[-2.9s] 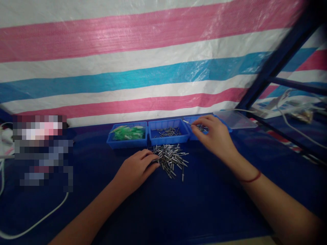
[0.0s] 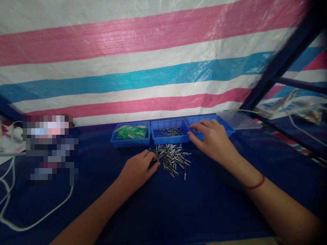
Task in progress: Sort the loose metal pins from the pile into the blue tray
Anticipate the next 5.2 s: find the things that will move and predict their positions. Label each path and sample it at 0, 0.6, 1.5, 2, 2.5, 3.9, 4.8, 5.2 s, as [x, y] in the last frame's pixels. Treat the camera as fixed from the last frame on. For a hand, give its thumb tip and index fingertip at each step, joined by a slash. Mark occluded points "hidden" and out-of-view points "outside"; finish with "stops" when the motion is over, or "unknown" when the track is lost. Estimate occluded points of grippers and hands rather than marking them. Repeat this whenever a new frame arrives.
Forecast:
left hand: [159, 164]/[156, 162] [159, 157]/[162, 158] [162, 157]/[163, 158] [161, 157]/[163, 156] [162, 158]/[163, 159] [161, 157]/[162, 156] stops
right hand: [190, 133]/[189, 129] [168, 162]/[162, 159] [165, 163]/[161, 165] [166, 161]/[164, 162] [170, 155]/[167, 157] [166, 162]/[164, 163] [165, 161]/[165, 164] [167, 157]/[167, 158]

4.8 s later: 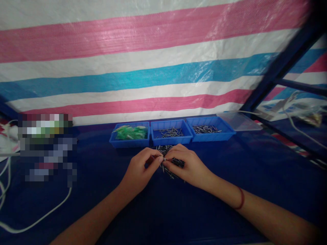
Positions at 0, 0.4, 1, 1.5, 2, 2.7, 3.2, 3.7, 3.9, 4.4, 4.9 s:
metal pin: [164, 159] [166, 156] [192, 133] hidden hidden hidden hidden hidden hidden hidden hidden
metal pin: hidden hidden hidden hidden [165, 156] [166, 159] [165, 155] [186, 128] hidden hidden hidden
left hand: [162, 159]/[163, 160] [160, 158]/[162, 158] [157, 161]/[158, 156] [153, 158]/[154, 159] [161, 159]/[163, 158] [165, 162]/[167, 163] [162, 159]/[163, 158] [156, 159]/[161, 155] [153, 161]/[157, 157] [160, 163]/[160, 163] [160, 159]/[160, 155]
right hand: [165, 163]/[166, 166] [168, 159]/[167, 160] [189, 135]/[186, 134] [219, 117]/[218, 114] [168, 159]/[167, 157] [171, 160]/[167, 160] [171, 157]/[167, 157] [192, 133]/[188, 133] [213, 121]/[211, 117] [177, 146]/[175, 146] [165, 162]/[167, 169]

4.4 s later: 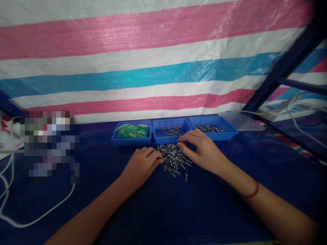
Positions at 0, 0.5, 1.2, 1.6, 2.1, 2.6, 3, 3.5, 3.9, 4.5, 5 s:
metal pin: hidden [166, 156] [166, 157] [166, 155] [168, 152] [207, 118] hidden hidden hidden hidden hidden
left hand: [162, 161]/[162, 161] [163, 157]/[163, 153] [164, 156]/[165, 156] [162, 155]/[164, 154] [164, 156]/[165, 156] [158, 155]/[161, 154] [161, 158]/[162, 155] [160, 155]/[161, 156] [166, 158]/[169, 160] [166, 159]/[168, 160] [163, 157]/[164, 156]
right hand: [180, 145]/[178, 145] [167, 160]/[170, 167] [168, 161]/[168, 165] [170, 158]/[169, 162] [172, 155]/[173, 156] [210, 120]/[208, 119] [192, 132]/[190, 129] [171, 155]/[168, 152] stops

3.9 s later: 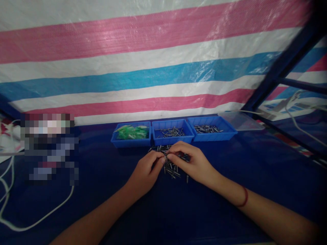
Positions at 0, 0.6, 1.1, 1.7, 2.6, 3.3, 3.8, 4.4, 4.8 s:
metal pin: [166, 156] [166, 156] [165, 154] [214, 117] hidden hidden hidden hidden hidden
metal pin: hidden hidden hidden hidden [160, 153] [167, 157] [167, 156] [164, 154] [205, 120]
left hand: [165, 160]/[168, 162] [166, 160]/[167, 162] [162, 158]/[163, 157] [160, 161]/[164, 156] [160, 157]/[162, 151] [166, 161]/[168, 160] [165, 160]/[166, 161] [163, 158]/[163, 156] [157, 160]/[162, 154]
right hand: [170, 156]/[168, 156] [171, 156]/[168, 157] [172, 155]/[168, 155] [215, 122]/[215, 124] [180, 146]/[176, 145] [171, 157]/[167, 158] [172, 156]/[167, 156] [172, 156]/[168, 159] [210, 124]/[209, 124]

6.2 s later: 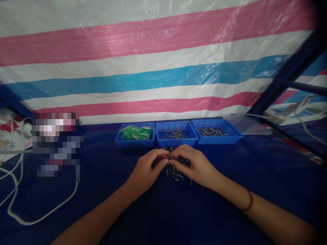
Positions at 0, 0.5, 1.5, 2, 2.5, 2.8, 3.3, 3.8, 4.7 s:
pile of loose metal pins: [176, 163] [176, 163] [176, 163] [176, 163] [176, 164] [173, 160] [171, 157] [175, 152] [175, 152]
left hand: [167, 161]/[170, 156] [170, 164]/[171, 161] [168, 161]/[168, 160] [176, 178]/[173, 157] [178, 183]/[170, 153] [174, 171]/[171, 155] [174, 164]/[172, 150] [172, 159]/[176, 154] [168, 152]/[170, 154]
right hand: [172, 162]/[170, 161] [173, 158]/[173, 161] [174, 158]/[173, 160] [210, 125]/[210, 124] [184, 179]/[180, 155] [180, 163]/[177, 158] [181, 154]/[177, 159] [176, 153]/[172, 155] [173, 155]/[174, 158]

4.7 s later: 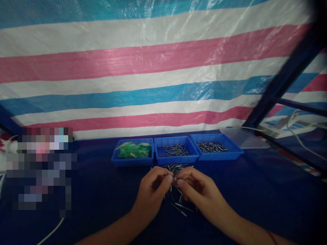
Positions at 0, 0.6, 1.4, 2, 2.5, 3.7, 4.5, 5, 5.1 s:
metal pin: [174, 178] [174, 179] [190, 162] hidden hidden hidden hidden hidden hidden
left hand: [170, 177]/[173, 179] [173, 179]/[174, 181] [170, 176]/[171, 169] [147, 158]/[154, 178] [158, 163]/[156, 185] [174, 178]/[177, 179] [171, 176]/[172, 177] [182, 195]/[182, 179] [179, 193]/[182, 182]
right hand: [177, 181]/[177, 184] [175, 185]/[173, 190] [193, 165]/[190, 165] [186, 172]/[181, 169] [182, 176]/[177, 176] [181, 175]/[179, 176] [181, 176]/[177, 179] [208, 144]/[208, 142] [201, 150]/[200, 147]

